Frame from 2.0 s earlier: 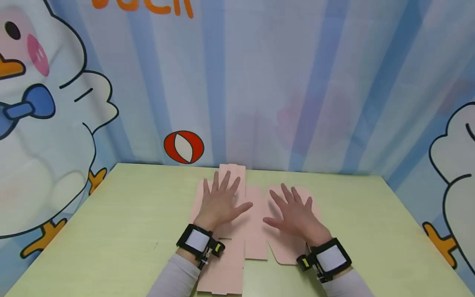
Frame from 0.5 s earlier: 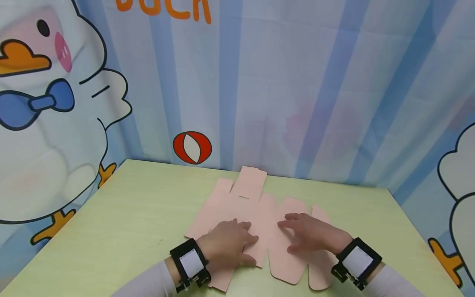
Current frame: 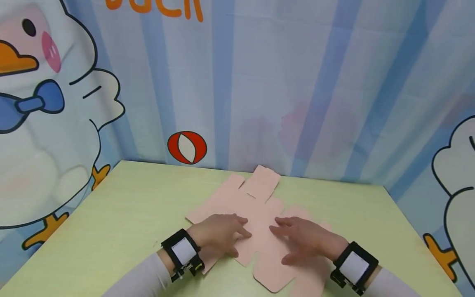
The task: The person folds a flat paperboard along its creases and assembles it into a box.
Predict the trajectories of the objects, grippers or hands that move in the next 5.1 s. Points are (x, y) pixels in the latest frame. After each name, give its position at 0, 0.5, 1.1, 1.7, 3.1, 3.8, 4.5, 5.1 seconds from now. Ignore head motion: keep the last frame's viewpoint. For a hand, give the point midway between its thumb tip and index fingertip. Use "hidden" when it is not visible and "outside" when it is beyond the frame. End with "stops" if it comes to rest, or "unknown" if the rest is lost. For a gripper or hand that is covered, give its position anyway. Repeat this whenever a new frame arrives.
pink paperboard box blank: (261, 227) (263, 224) (264, 221) (263, 219) (264, 218) (266, 214) stops
left hand: (244, 239) (255, 244) (251, 236) (244, 208) (231, 177) (231, 175) (232, 182) (230, 184)
right hand: (273, 237) (267, 244) (265, 237) (260, 232) (260, 233) (259, 228) (259, 226) (260, 225)

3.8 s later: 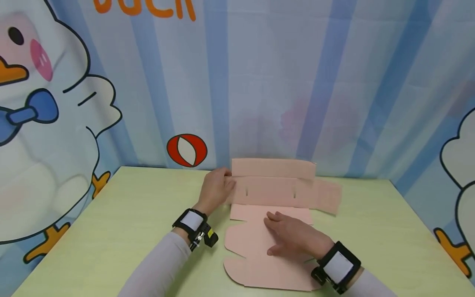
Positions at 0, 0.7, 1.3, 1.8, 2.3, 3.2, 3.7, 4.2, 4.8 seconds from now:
left hand: (233, 176) (234, 183) (232, 186) (233, 186) (233, 186) (234, 184) (234, 185) (240, 192) (247, 195)
right hand: (263, 230) (264, 227) (265, 226) (270, 187) (275, 172) (274, 190) (273, 191) unknown

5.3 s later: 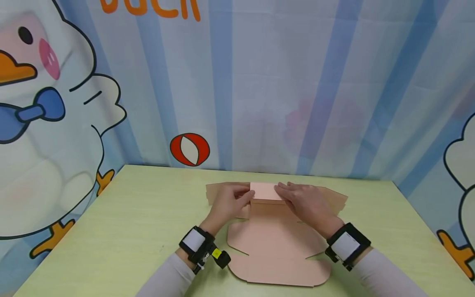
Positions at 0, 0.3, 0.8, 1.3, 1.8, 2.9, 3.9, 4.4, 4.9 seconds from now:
left hand: (255, 189) (256, 190) (256, 188) (256, 186) (252, 189) (235, 199) (250, 198) (253, 206) (254, 211)

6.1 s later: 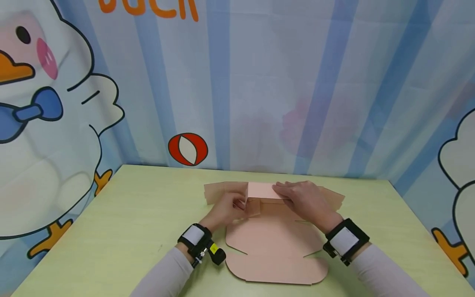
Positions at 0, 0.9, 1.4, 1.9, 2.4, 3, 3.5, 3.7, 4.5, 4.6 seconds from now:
left hand: (247, 205) (236, 177) (229, 182) (228, 183) (228, 188) (231, 196) (240, 199) (246, 200) (247, 198) (249, 195)

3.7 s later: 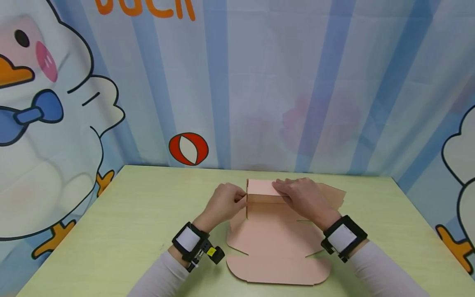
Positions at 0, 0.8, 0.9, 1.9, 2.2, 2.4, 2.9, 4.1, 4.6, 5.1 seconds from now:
pink paperboard box blank: (271, 218) (271, 218) (271, 218) (271, 217) (271, 217) (271, 217) (271, 217) (272, 218) (271, 218) (260, 214)
left hand: (246, 198) (248, 197) (250, 194) (256, 187) (253, 185) (251, 185) (251, 185) (263, 186) (261, 186) (248, 184)

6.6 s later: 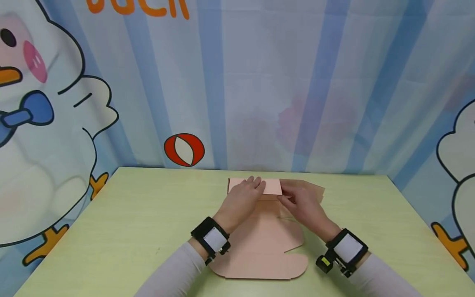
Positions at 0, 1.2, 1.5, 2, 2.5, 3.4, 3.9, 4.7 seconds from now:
right hand: (272, 188) (271, 186) (269, 185) (271, 187) (285, 194) (285, 206) (287, 202) (282, 197)

